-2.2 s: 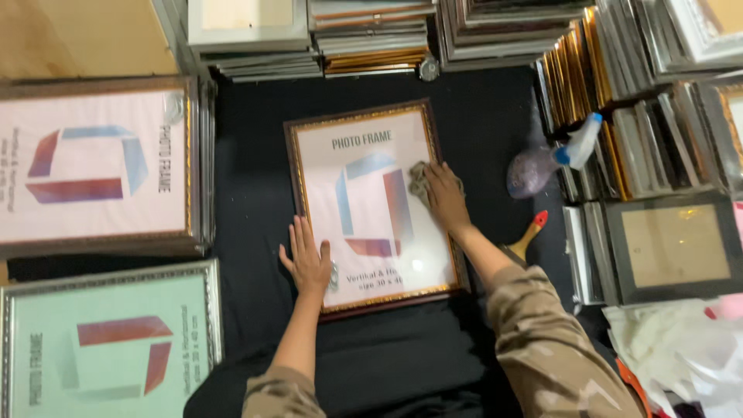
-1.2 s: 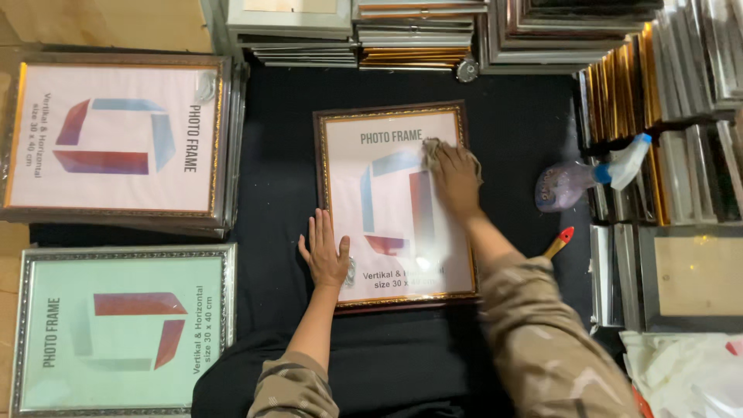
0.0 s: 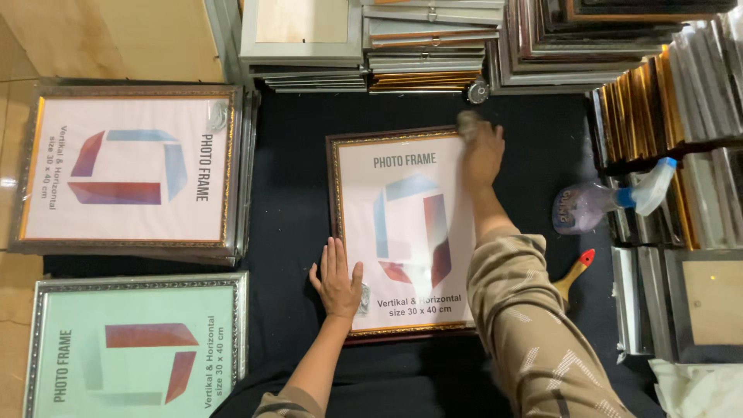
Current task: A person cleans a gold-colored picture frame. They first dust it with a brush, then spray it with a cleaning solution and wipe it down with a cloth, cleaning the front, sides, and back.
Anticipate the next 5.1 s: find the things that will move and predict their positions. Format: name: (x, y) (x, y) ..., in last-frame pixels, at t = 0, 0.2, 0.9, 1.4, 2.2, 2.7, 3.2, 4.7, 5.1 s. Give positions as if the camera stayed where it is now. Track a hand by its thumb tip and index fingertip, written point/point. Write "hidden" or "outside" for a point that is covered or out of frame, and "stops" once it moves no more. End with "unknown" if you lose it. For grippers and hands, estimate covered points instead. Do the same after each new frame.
gray-beige cleaning cloth: (474, 130) (415, 133) (433, 199) (402, 246) stops
left hand: (361, 264)/(339, 241) (363, 265)/(341, 241) (347, 267)/(322, 246) (350, 259)/(329, 242) (349, 259)/(328, 244) (354, 255)/(333, 238) (429, 170)/(426, 148) (549, 47)/outside (423, 156)/(414, 133)
right hand: (471, 137)/(477, 122) (412, 138)/(410, 133) (425, 205)/(416, 195) (442, 190)/(457, 169) outside (611, 48)/(630, 70) (594, 32)/(637, 60) (566, 43)/(595, 57) (482, 147)/(487, 131)

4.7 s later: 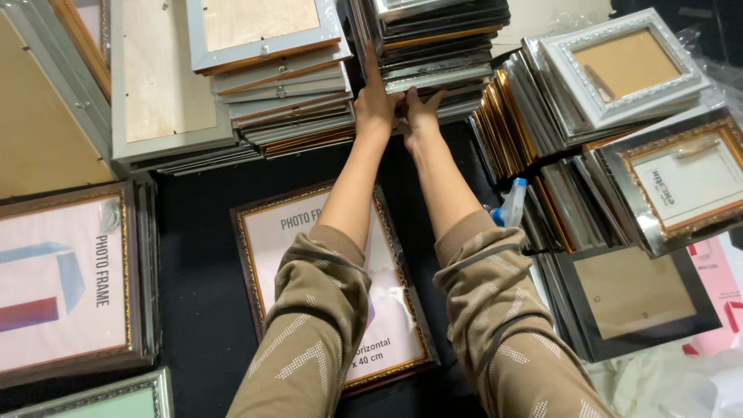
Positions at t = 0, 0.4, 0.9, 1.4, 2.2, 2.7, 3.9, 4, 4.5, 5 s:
gray-beige cleaning cloth: (322, 298) (322, 298) (325, 313) (262, 309) (244, 226) (352, 186) (317, 403) (363, 389) (309, 404) (403, 300)
left hand: (396, 96)/(362, 47) (315, 211)/(300, 192) (272, 311)/(261, 296) (255, 340)/(236, 317) (266, 325)/(241, 310) (262, 325)/(238, 305) (274, 324)/(254, 287) (273, 323)/(254, 287) (272, 322)/(254, 287) (298, 341)/(266, 323)
right hand: (412, 88)/(448, 91) (374, 188)/(374, 173) (314, 317)/(303, 303) (249, 321)/(231, 315) (244, 238)/(228, 231) (340, 205)/(334, 193) outside (374, 415)/(350, 408) outside (405, 326)/(391, 309)

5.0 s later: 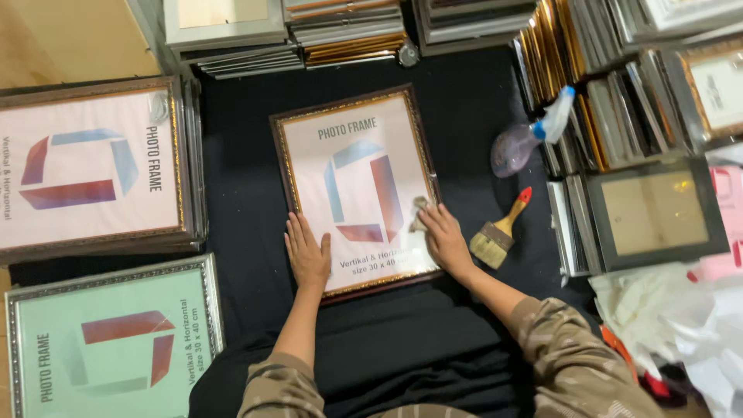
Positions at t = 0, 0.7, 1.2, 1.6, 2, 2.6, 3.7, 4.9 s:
gray-beige cleaning cloth: (425, 212) (366, 150) (373, 131) (404, 149) (280, 140) (303, 215) (436, 229) (275, 137)
left hand: (329, 234)/(300, 215) (329, 233)/(301, 213) (321, 237)/(297, 215) (321, 240)/(293, 219) (307, 242)/(281, 221) (278, 201)/(282, 195) (306, 236)/(286, 223) (300, 237)/(286, 226)
right hand: (428, 231)/(416, 212) (363, 162)/(353, 148) (363, 147)/(356, 135) (396, 157)/(393, 140) (282, 155)/(270, 145) (303, 238)/(289, 229) (428, 243)/(424, 228) (273, 148)/(268, 136)

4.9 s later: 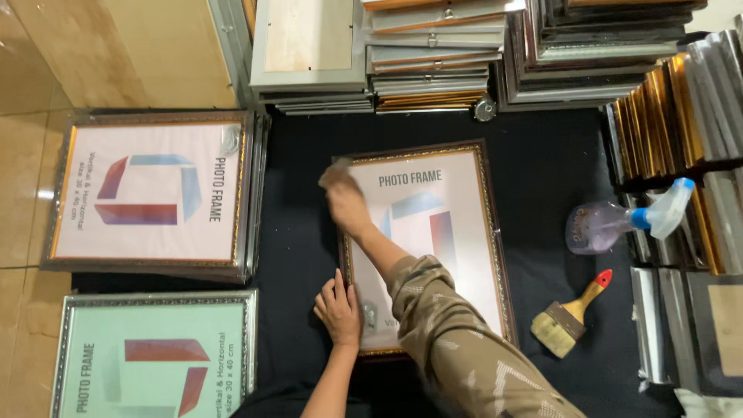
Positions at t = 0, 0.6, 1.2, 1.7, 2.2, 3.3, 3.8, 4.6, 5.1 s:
gold-trimmed brown picture frame: (424, 247) (424, 247) (424, 247) (424, 247) (421, 249) (432, 271) (448, 272) (432, 282) (447, 277)
gray-beige cleaning cloth: (338, 176) (354, 187) (351, 277) (393, 304) (496, 231) (564, 170) (334, 165) (541, 146) (378, 151)
left hand: (351, 285)/(338, 271) (353, 285)/(339, 271) (337, 295)/(338, 274) (352, 259)/(341, 247) (357, 234)/(337, 220) (315, 199)/(327, 200) (320, 209)/(326, 203) (321, 218)/(322, 212) (318, 215)/(324, 207)
right hand: (335, 188)/(331, 174) (357, 198)/(351, 185) (360, 292)/(352, 279) (404, 324)/(398, 313) (488, 243)/(504, 228) (559, 187)/(570, 164) (348, 168)/(344, 154) (532, 148)/(536, 147) (393, 146)/(399, 147)

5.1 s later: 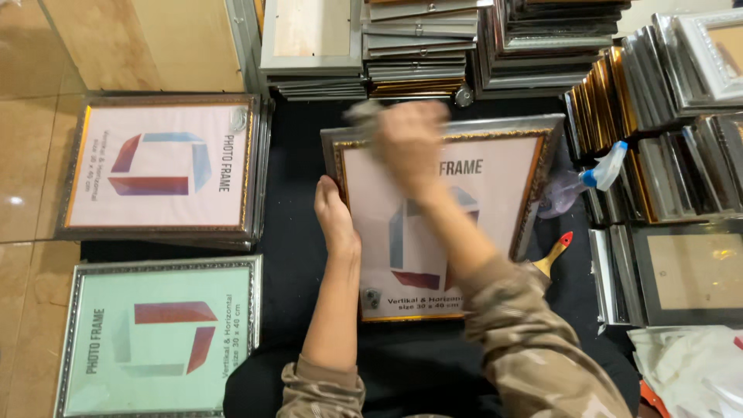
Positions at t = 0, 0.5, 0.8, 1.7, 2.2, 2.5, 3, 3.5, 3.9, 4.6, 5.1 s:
gray-beige cleaning cloth: (377, 117) (315, 123) (437, 110) (469, 108) (331, 130) (447, 114) (341, 115) (507, 110) (336, 113) (537, 124) (544, 90)
right hand: (391, 113)/(395, 114) (321, 122)/(326, 126) (445, 115)/(449, 118) (473, 110)/(476, 115) (320, 126)/(330, 119) (452, 117)/(456, 119) (346, 116)/(352, 119) (501, 109)/(506, 117) (342, 116)/(348, 118) (542, 130)/(556, 113) (558, 93)/(566, 85)

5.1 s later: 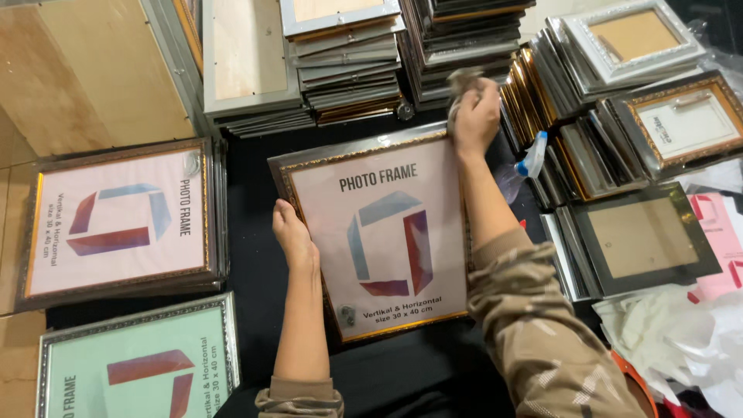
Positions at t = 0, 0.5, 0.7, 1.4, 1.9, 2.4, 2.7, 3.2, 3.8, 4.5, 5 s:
gold-trimmed brown picture frame: (383, 235) (384, 235) (382, 237) (378, 218) (372, 225) (369, 229) (373, 230) (375, 229) (373, 224) (372, 228) (349, 225)
gray-beige cleaning cloth: (464, 91) (473, 128) (464, 140) (397, 139) (361, 157) (292, 171) (300, 175) (246, 187) (438, 139) (443, 143) (409, 137)
left hand: (282, 195)/(284, 196) (279, 200)/(281, 202) (281, 201)/(284, 202) (269, 285)/(297, 272) (265, 272)/(254, 273) (231, 204)/(244, 198) (223, 204)/(237, 198) (228, 200)/(245, 196) (236, 202)/(251, 194) (237, 204)/(247, 197) (223, 210)/(232, 205)
right hand: (477, 92)/(482, 83) (471, 124)/(470, 136) (462, 140)/(468, 145) (384, 155)/(404, 136) (354, 171)/(373, 152) (272, 175)/(284, 178) (294, 179)/(297, 178) (237, 187)/(240, 180) (418, 146)/(425, 135) (435, 148)/(439, 136) (371, 135)/(375, 132)

